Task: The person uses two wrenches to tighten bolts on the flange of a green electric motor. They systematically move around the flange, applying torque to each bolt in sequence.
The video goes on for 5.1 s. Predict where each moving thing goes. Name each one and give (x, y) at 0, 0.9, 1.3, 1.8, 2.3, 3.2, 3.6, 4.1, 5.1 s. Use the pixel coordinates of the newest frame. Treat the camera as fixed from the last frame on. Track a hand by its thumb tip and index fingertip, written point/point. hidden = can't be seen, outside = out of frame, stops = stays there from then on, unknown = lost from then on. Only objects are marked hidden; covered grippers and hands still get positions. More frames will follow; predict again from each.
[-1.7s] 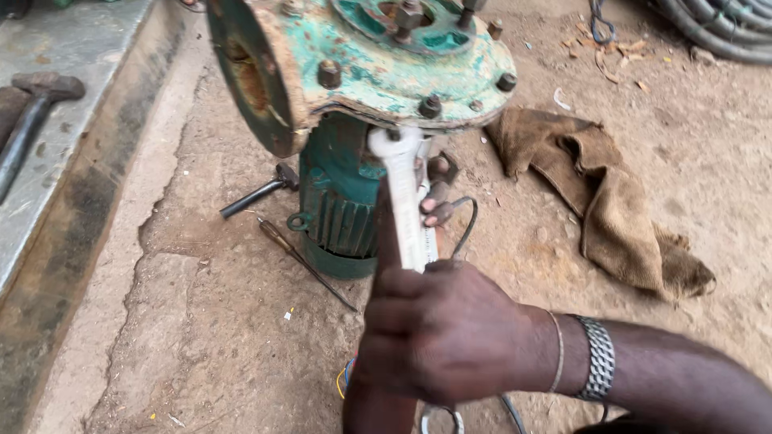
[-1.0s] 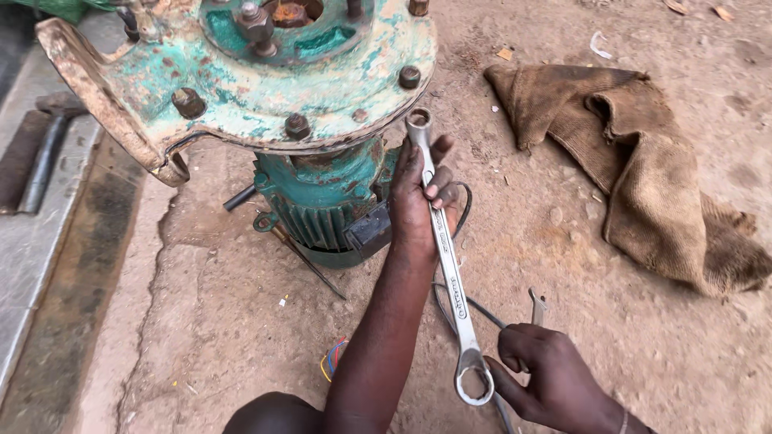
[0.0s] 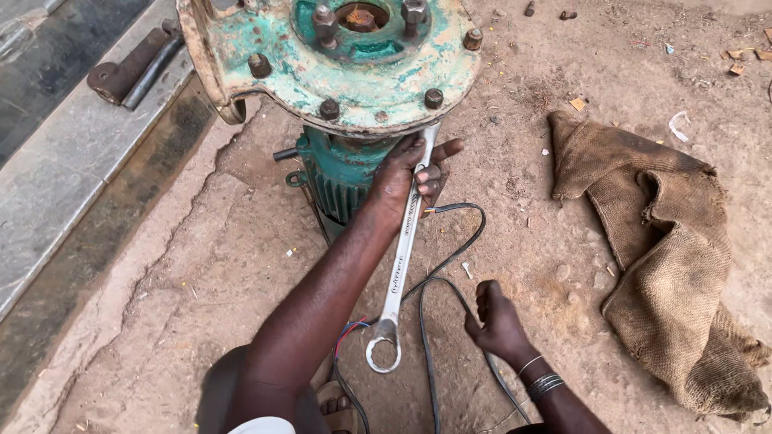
long silver ring wrench: (407, 241) (457, 282) (437, 276) (432, 273) (431, 270) (433, 270) (433, 273) (422, 268) (439, 273)
silver open-end wrench: (511, 258) (590, 152) (494, 268) (569, 147) (549, 104) (570, 134) (546, 102) (468, 227) (552, 171)
left hand: (422, 141)/(433, 130) (473, 176)/(485, 180) (457, 182)/(472, 179) (456, 176)/(468, 173) (449, 172)/(461, 173) (456, 174)/(468, 171) (456, 171)/(468, 168) (446, 175)/(460, 177) (463, 169)/(472, 170)
right hand: (469, 316)/(478, 297) (718, 131)/(683, 115) (581, 376)/(536, 337) (664, 123)/(636, 129) (623, 47)/(593, 52) (677, 102)/(638, 107) (606, 40)/(576, 52) (475, 302)/(502, 285) (650, 166)/(604, 174)

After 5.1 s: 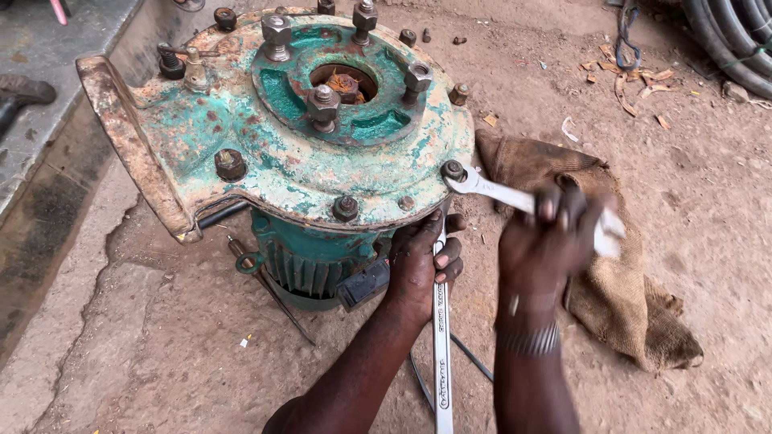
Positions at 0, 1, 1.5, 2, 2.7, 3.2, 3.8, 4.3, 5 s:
long silver ring wrench: (442, 328) (456, 326) (442, 323) (444, 329) (449, 326) (435, 324) (420, 336) (418, 330) (426, 328)
silver open-end wrench: (531, 204) (517, 235) (555, 184) (492, 135) (575, 261) (495, 136) (523, 240) (533, 165) (544, 285)
right hand: (618, 188)/(586, 203) (591, 247)/(564, 248) (636, 164)/(615, 173) (525, 83)/(509, 87) (686, 288)/(651, 265) (540, 91)/(523, 97) (608, 267)/(577, 254) (600, 137)/(577, 146) (636, 307)/(615, 290)

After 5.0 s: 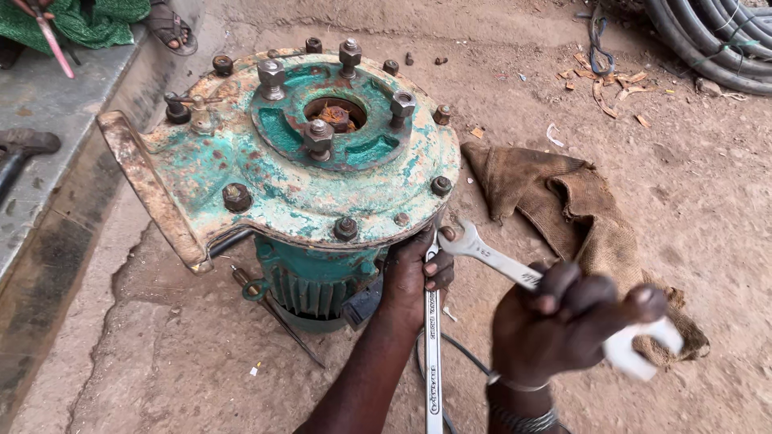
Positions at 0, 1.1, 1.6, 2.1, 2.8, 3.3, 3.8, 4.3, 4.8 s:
long silver ring wrench: (433, 340) (442, 338) (449, 334) (443, 342) (428, 345) (419, 343) (367, 332) (412, 347) (420, 343)
silver open-end wrench: (543, 287) (562, 276) (524, 185) (495, 266) (479, 248) (511, 204) (499, 212) (487, 245) (483, 174)
left hand: (426, 228)/(435, 222) (434, 228)/(441, 224) (442, 226)/(450, 218) (436, 228)/(446, 223) (423, 229)/(438, 236) (413, 231)/(423, 221) (401, 225)/(420, 223) (404, 232)/(417, 225) (414, 228)/(427, 218)
right hand: (632, 301)/(610, 286) (666, 283)/(632, 280) (580, 164)/(563, 172) (541, 306)/(543, 299) (527, 263)/(511, 258) (583, 184)/(552, 184) (561, 200)/(533, 203) (539, 266)/(516, 257) (526, 137)/(509, 147)

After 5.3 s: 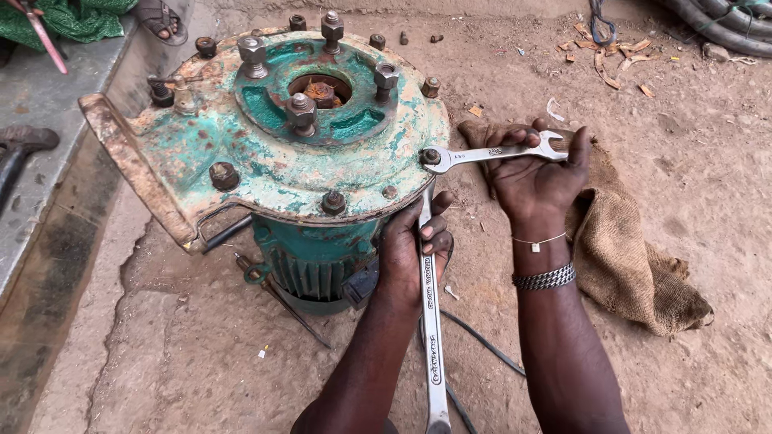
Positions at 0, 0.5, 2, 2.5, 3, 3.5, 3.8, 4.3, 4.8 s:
long silver ring wrench: (431, 313) (425, 306) (425, 320) (425, 319) (409, 254) (384, 240) (429, 225) (489, 230) (463, 247)
silver open-end wrench: (495, 153) (487, 148) hidden hidden hidden hidden hidden hidden (530, 106)
left hand: (416, 199)/(428, 186) (423, 205)/(426, 191) (417, 228)/(427, 226) (383, 246)/(376, 231) (349, 201)/(332, 189) (318, 168)/(301, 149) (356, 169)/(339, 147) (419, 162)/(421, 154) (407, 156)/(423, 150)
right hand: (589, 130)/(544, 129) (567, 121)/(549, 130) (508, 267)/(522, 266) (446, 310)/(447, 307) (445, 290)/(437, 295) (435, 296)/(398, 252) (489, 274)/(440, 247) (552, 256)/(548, 249) (567, 102)/(560, 105)

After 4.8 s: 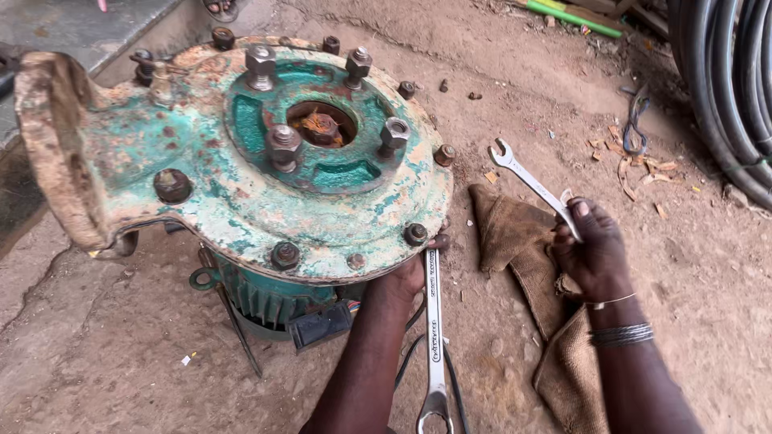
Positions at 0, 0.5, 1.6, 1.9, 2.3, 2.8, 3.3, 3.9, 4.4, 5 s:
long silver ring wrench: (433, 313) (418, 309) (438, 300) (437, 303) (442, 307) (436, 302) (452, 291) (396, 297) (480, 267) (458, 278)
silver open-end wrench: (543, 193) (498, 199) (489, 167) (482, 192) (487, 199) (483, 153) (449, 151) (473, 142) (470, 141) (438, 134)
left hand: (406, 203)/(424, 201) (376, 195)/(409, 188) (418, 199)/(427, 194) (409, 201)/(423, 194) (414, 203)/(427, 202) (415, 204)/(425, 199) (421, 190)/(424, 177) (394, 188)/(406, 184) (428, 186)/(432, 189) (426, 201)/(405, 169)
right hand: (580, 201)/(573, 202) (505, 221)/(497, 213) (483, 165)/(476, 161) (485, 215)/(483, 191) (492, 205)/(492, 210) (471, 139)/(491, 163) (436, 121)/(465, 150) (459, 158)/(485, 149) (454, 157)/(482, 151) (432, 147)/(452, 135)

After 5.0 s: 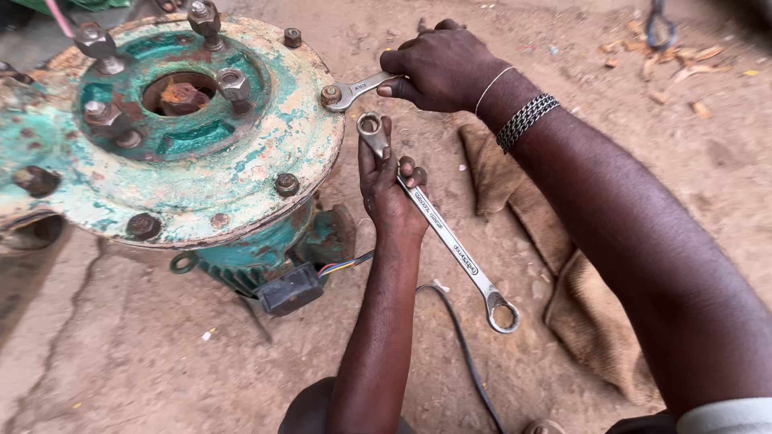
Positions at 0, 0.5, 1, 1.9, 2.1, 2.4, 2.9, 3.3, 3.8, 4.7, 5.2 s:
long silver ring wrench: (439, 225) (331, 249) (284, 277) (386, 232) (410, 225) (446, 221) (493, 202) (494, 200) (495, 203) (516, 166) (500, 156)
silver open-end wrench: (386, 78) (313, 87) (302, 98) (366, 92) (390, 122) (459, 108) (440, 62) (433, 52) (431, 47) (435, 46) (426, 48)
left hand: (390, 152)/(366, 124) (290, 153)/(272, 119) (268, 189)/(264, 142) (311, 143)/(311, 122) (326, 142)/(331, 121) (369, 141)/(367, 123) (400, 127)/(405, 128) (408, 127)/(412, 129) (399, 122)/(402, 126) (405, 106)/(409, 108) (389, 102)/(399, 100)
right hand: (381, 94)/(404, 76) (317, 100)/(335, 85) (305, 114)/(323, 99) (358, 102)/(401, 103) (392, 122)/(423, 134) (446, 122)/(478, 131) (436, 69)/(470, 65) (414, 70)/(432, 56) (417, 63)/(433, 51) (424, 64)/(445, 54) (410, 73)/(441, 61)

